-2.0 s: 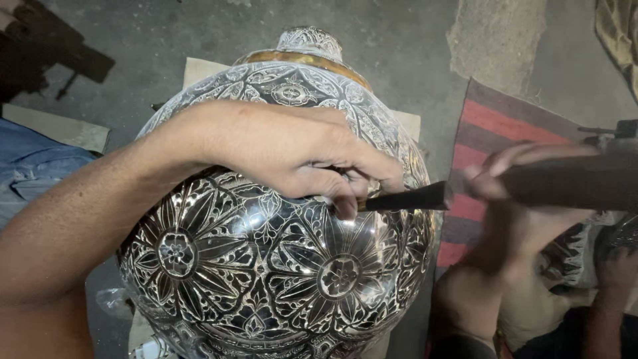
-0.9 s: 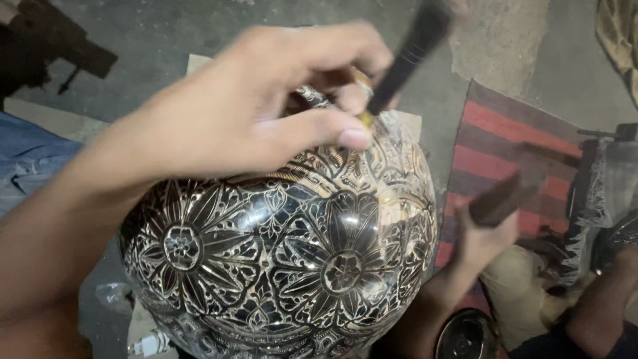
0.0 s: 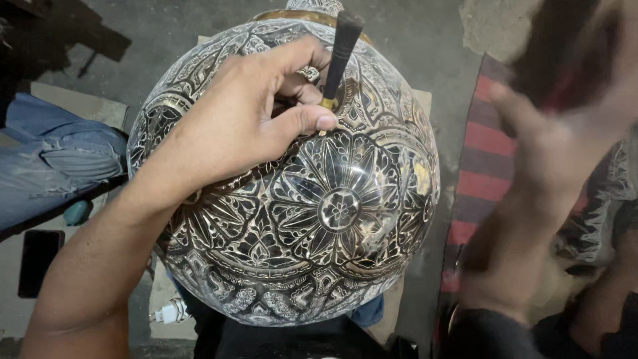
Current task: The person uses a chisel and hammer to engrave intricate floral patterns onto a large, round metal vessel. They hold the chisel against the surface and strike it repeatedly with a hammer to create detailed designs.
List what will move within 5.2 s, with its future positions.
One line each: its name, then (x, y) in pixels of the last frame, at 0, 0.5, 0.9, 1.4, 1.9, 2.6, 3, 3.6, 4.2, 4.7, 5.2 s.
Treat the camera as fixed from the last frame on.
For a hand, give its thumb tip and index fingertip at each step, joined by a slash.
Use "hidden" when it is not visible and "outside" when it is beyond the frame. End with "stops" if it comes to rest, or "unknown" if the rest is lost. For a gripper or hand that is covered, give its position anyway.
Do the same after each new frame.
black-handled chisel: (339, 62) (363, 60) (368, 61) (369, 69) (354, 85) (343, 103) (347, 114) (356, 119) (352, 92) (395, 107) (415, 157)
wooden mallet stick: (558, 55) (546, 16) (592, 9) (485, 29) (407, 84) (455, 45) (494, 72) (484, 82) (447, 62) (439, 230) (526, 174)
large round engraved metal vessel: (284, 170) (284, 170) (284, 170) (284, 170) (284, 170) (284, 170) (284, 170) (284, 170) (284, 170) (285, 175) (307, 186)
left hand: (331, 114)/(331, 74) (350, 108)/(353, 69) (354, 106)/(363, 61) (351, 118)/(358, 76) (337, 142)/(339, 101) (321, 148)/(339, 112) (325, 157)/(338, 116) (330, 160)/(346, 126) (326, 143)/(336, 122) (379, 167)/(408, 116) (374, 201)/(386, 163)
right hand: (497, 101)/(593, 38) (491, 42)/outside (509, 27)/outside (525, 84)/(528, 57) (484, 132)/(458, 78) (505, 101)/(515, 43) (502, 119)/(507, 63) (501, 154)/(536, 93) (521, 137)/(529, 79) (390, 238)/(394, 231) (458, 201)/(525, 191)

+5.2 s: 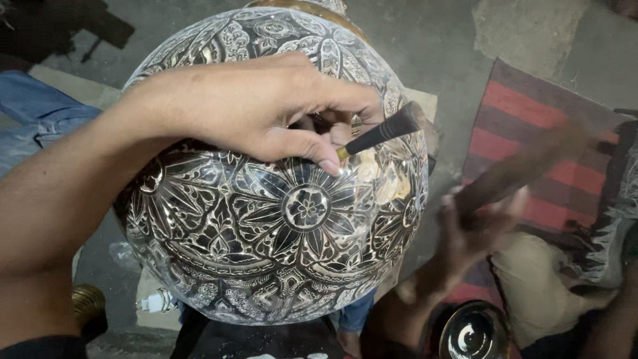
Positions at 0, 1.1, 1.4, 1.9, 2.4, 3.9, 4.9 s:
black-handled chisel: (382, 133) (387, 137) (387, 137) (391, 136) (392, 136) (390, 127) (362, 75)
wooden mallet stick: (518, 170) (578, 156) (477, 125) (572, 140) (567, 157) (580, 157) (417, 118)
left hand: (338, 179)/(353, 139) (345, 177)/(365, 145) (345, 173)/(368, 144) (347, 174)/(379, 141) (343, 164)/(375, 145) (343, 168)/(355, 143) (342, 128)/(354, 92)
right hand: (447, 197)/(517, 188) (505, 153)/(536, 126) (498, 142)/(541, 116) (507, 147)/(546, 119) (513, 144)/(566, 122) (503, 160)/(542, 138) (456, 153)/(453, 106)

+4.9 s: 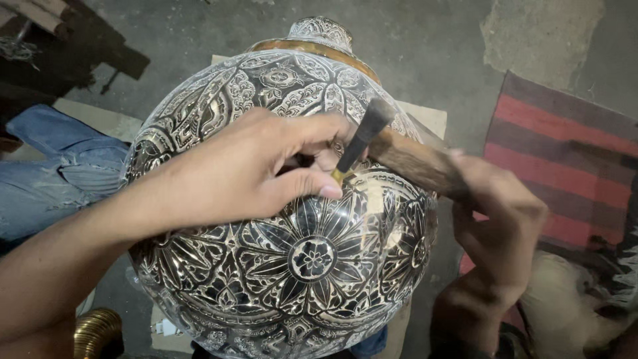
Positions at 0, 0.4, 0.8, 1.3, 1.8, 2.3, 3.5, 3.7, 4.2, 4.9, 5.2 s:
black-handled chisel: (361, 140) (364, 143) (358, 146) (359, 146) (361, 149) (357, 158) (363, 155) (366, 158) (366, 161) (367, 161) (372, 160)
wooden mallet stick: (421, 163) (542, 82) (467, 76) (426, 104) (533, 64) (427, 113) (428, 99) (427, 98) (543, 85) (518, 83) (517, 91)
left hand: (342, 194)/(354, 154) (344, 188)/(334, 171) (336, 189)/(331, 173) (340, 183)/(341, 168) (343, 188)/(347, 165) (341, 196)/(338, 178) (340, 194)/(334, 182) (343, 198)/(335, 179) (341, 196)/(327, 186) (340, 197)/(340, 181) (342, 194)/(341, 180)
right hand: (462, 197)/(457, 155) (477, 132)/(504, 104) (472, 119)/(500, 54) (475, 118)/(467, 70) (467, 110)/(500, 59) (465, 111)/(489, 61) (457, 124)/(457, 77) (461, 128)/(475, 84) (472, 125)/(490, 93) (444, 132)/(464, 94) (456, 126)/(480, 88)

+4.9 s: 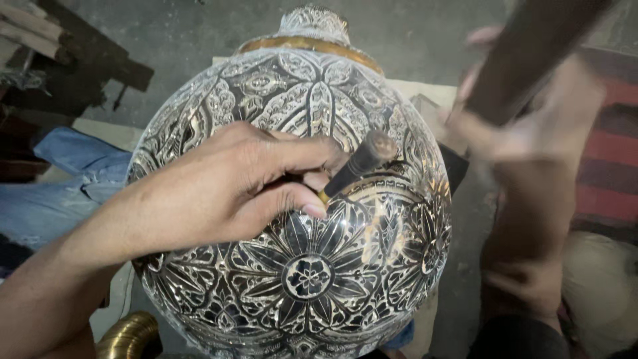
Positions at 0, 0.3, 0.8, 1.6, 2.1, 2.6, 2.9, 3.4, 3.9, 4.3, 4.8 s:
wooden mallet stick: (533, 55) (534, 65) (540, 57) (529, 84) (568, 82) (462, 106) (555, 85) (456, 98) (565, 64) (568, 90) (562, 70)
left hand: (324, 212)/(327, 192) (325, 210)/(327, 191) (333, 207)/(343, 182) (324, 215)/(323, 189) (326, 214)/(335, 180) (319, 216)/(332, 188) (322, 213)/(343, 180) (322, 211)/(332, 186) (325, 204)/(341, 186) (320, 205)/(322, 184) (318, 198)/(335, 180)
right hand: (448, 122)/(467, 76) (462, 113)/(487, 66) (456, 108)/(477, 60) (464, 118)/(487, 67) (466, 135)/(485, 90) (486, 132)/(506, 97) (469, 103)/(521, 69) (455, 123)/(494, 92) (464, 103)/(499, 74) (470, 107)/(503, 95) (462, 107)/(502, 89)

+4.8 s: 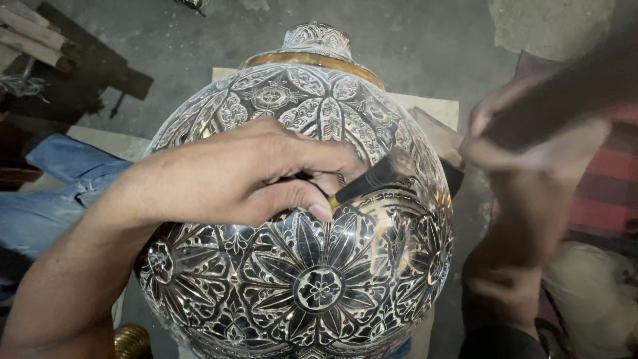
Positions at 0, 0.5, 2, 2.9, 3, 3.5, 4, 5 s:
black-handled chisel: (371, 178) (370, 177) (402, 208) (406, 221) stops
wooden mallet stick: (563, 98) (472, 112) (490, 237) (587, 230) (515, 212) (590, 237) (581, 219) (510, 209)
large round engraved metal vessel: (295, 217) (295, 217) (282, 220) (294, 221) stops
left hand: (334, 217)/(348, 199) (334, 217)/(342, 196) (360, 245)/(403, 201) (354, 251)/(393, 228) (357, 251)/(396, 225) (356, 250)/(383, 235) (353, 243)/(387, 234) (354, 235)/(394, 230)
right hand: (467, 128)/(506, 113) (458, 127)/(516, 103) (445, 246)/(477, 241) (499, 230)/(551, 216) (495, 236)/(539, 221) (500, 223)/(528, 208) (504, 218)/(547, 203) (507, 217)/(553, 195)

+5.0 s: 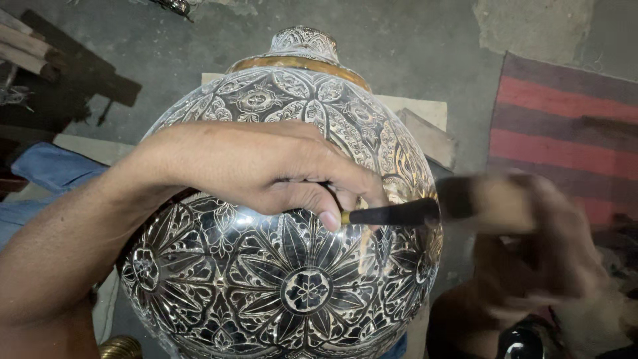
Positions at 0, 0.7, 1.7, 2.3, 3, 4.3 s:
black-handled chisel: (392, 214) (356, 149) (341, 143) (345, 144) (347, 143) (338, 139)
wooden mallet stick: (493, 202) (431, 143) (391, 77) (447, 53) (421, 78) (476, 56)
left hand: (338, 231)/(378, 225) (334, 205)/(344, 171) (335, 196)/(333, 166) (333, 195)/(342, 169) (320, 190)/(338, 168) (325, 194)/(333, 156)
right hand: (491, 210)/(533, 187) (463, 159)/(462, 130) (457, 115)/(467, 71) (454, 124)/(461, 48) (476, 138)/(470, 76) (442, 110)/(459, 54)

